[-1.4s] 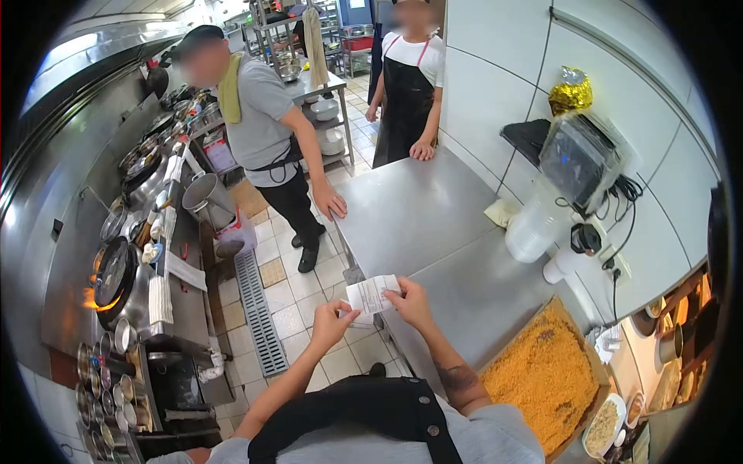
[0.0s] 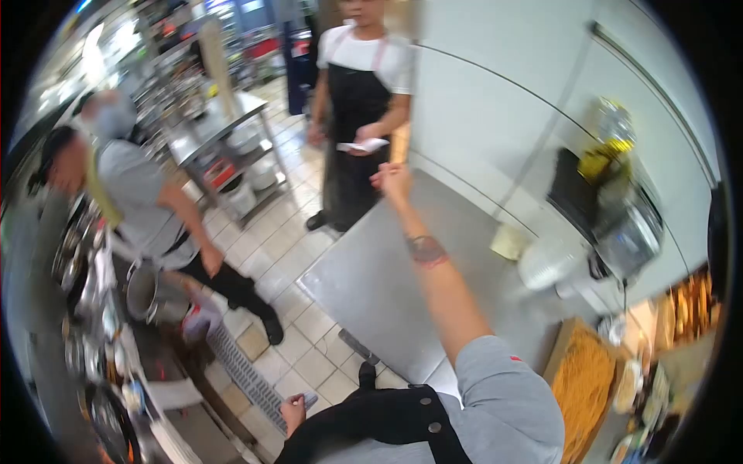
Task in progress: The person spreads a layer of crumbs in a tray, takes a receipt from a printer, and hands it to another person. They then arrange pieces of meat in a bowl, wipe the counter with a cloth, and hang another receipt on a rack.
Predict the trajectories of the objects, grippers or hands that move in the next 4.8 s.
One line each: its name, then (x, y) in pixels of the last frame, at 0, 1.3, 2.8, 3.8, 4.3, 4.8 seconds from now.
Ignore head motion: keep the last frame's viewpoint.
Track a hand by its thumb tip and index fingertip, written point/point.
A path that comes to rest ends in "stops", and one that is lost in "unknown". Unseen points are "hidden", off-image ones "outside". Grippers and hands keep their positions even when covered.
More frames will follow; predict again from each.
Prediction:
white paper receipt: (308, 401) outside hidden hidden hidden hidden
left hand: (302, 398)/(300, 399) outside unknown
right hand: (383, 163)/(384, 165) outside unknown

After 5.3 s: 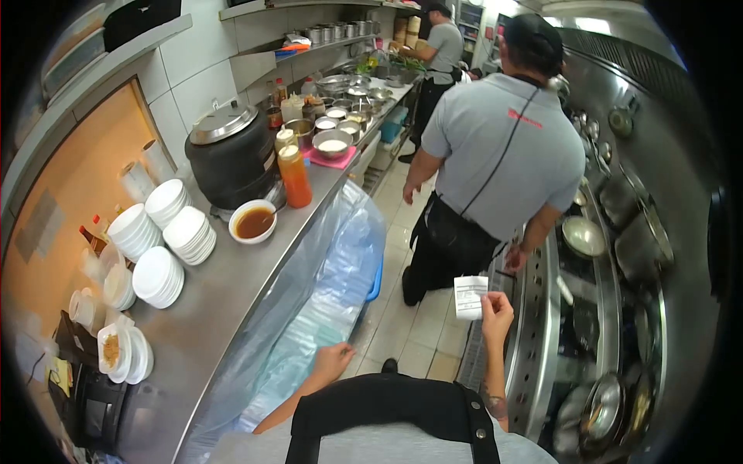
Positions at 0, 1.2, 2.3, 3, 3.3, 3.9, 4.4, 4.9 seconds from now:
white paper receipt: (470, 297) (330, 42) hidden hidden hidden hidden hidden hidden
left hand: (354, 352)/(349, 351) (334, 265)/(328, 263) (405, 301)/(405, 309) (420, 449)/(419, 450) (387, 451)/(386, 452) outside outside unknown
right hand: (485, 297)/(486, 298) (339, 40)/(339, 41) (292, 4)/(291, 4) (200, 226)/(209, 229) (226, 405)/(241, 404) outside outside unknown

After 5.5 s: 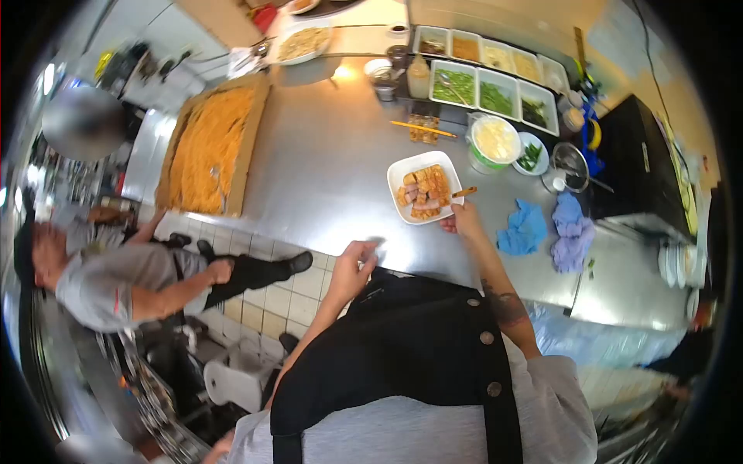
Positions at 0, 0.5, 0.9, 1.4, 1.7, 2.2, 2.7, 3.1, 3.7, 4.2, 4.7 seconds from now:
white square bowl: (425, 188) (468, 199) stops
sliced brown meat pieces: (425, 191) (470, 199) (471, 197) (471, 198) (471, 199) (472, 196) (474, 194) stops
left hand: (374, 259)/(372, 247) (414, 214)/(423, 201) (441, 207)/(450, 187) (443, 216)/(441, 206) (444, 220)/(442, 212) (448, 218)/(448, 211) (452, 212)/(451, 208) (453, 210)/(451, 207) (450, 211)/(445, 208) (446, 206)/(445, 200) (452, 209)/(454, 201)
right hand: (453, 199)/(447, 201) (488, 224)/(498, 224) (473, 219)/(481, 215) (473, 219)/(483, 216) (454, 229)/(462, 234) (467, 219)/(471, 225) (467, 220)/(477, 214) (464, 222)/(475, 212) (462, 213)/(469, 210) stops

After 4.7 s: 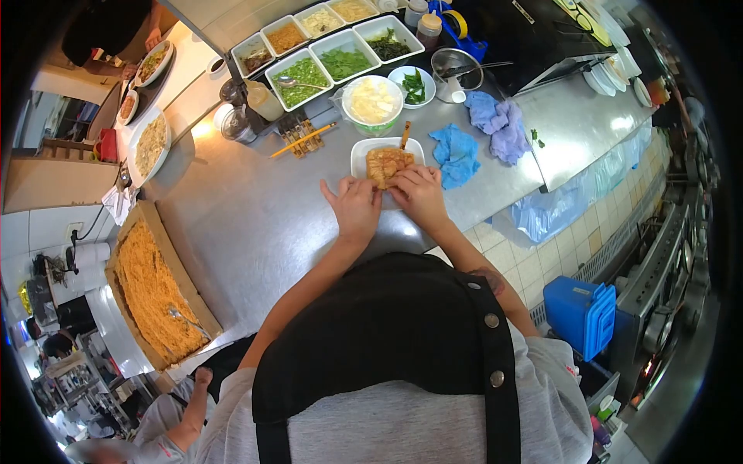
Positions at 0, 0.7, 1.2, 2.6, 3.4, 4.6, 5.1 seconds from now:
sliced brown meat pieces: (389, 166) (390, 168) (388, 167) (389, 169) (392, 171) (402, 172) (402, 173)
left hand: (379, 193)/(376, 187) (377, 196)/(375, 189) (378, 196)/(374, 188) (385, 196)/(377, 147) (390, 199)/(376, 155) (400, 194)/(395, 148) (400, 194)/(400, 152)
right hand: (392, 192)/(393, 184) (410, 200)/(411, 189) (405, 191)/(405, 183) (404, 189)/(402, 158) (409, 189)/(411, 181) (416, 190)/(407, 150) (414, 188)/(412, 152)

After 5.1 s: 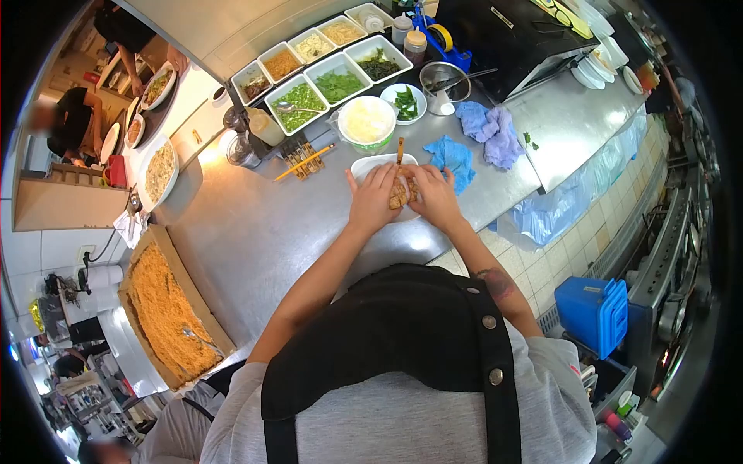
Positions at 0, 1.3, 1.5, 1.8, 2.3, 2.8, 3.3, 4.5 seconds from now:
blue cleaning cloth: (450, 161) (446, 166) (442, 167) (422, 248) (441, 279) (510, 248) (517, 205) (412, 287)
left hand: (400, 208)/(396, 167) (404, 213)/(399, 168) (403, 216)/(392, 166) (367, 234)/(339, 203) (429, 282)/(432, 262) (482, 256)/(490, 244) (483, 229)/(479, 213) (367, 363)/(364, 364)
right hand: (412, 201)/(407, 167) (441, 185)/(443, 154) (443, 175)/(448, 148) (439, 258)/(423, 243) (444, 272)/(442, 267) (520, 228)/(519, 223) (523, 160)/(522, 164) (416, 266)/(406, 260)

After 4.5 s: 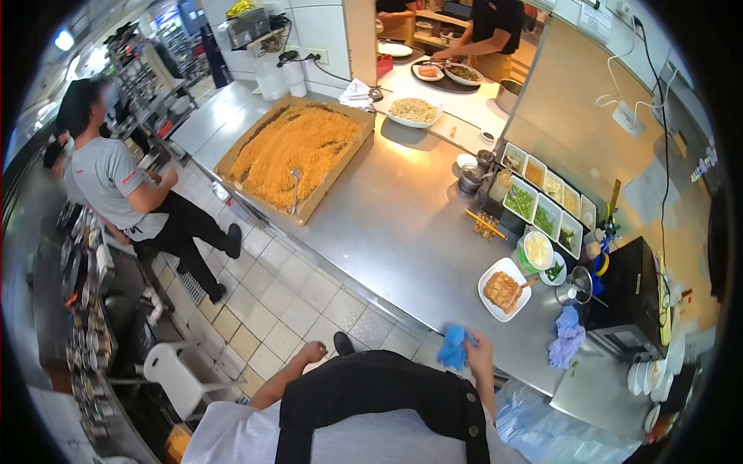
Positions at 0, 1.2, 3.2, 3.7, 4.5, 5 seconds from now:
blue cleaning cloth: (454, 347) (445, 156) (519, 357) (519, 357) hidden hidden
left hand: (328, 355)/(323, 353) (272, 271)/(272, 270) unknown
right hand: (466, 341)/(465, 332) (437, 155)/(442, 157) (536, 343)/(541, 343) (567, 85)/(564, 56) (563, 8)/outside outside

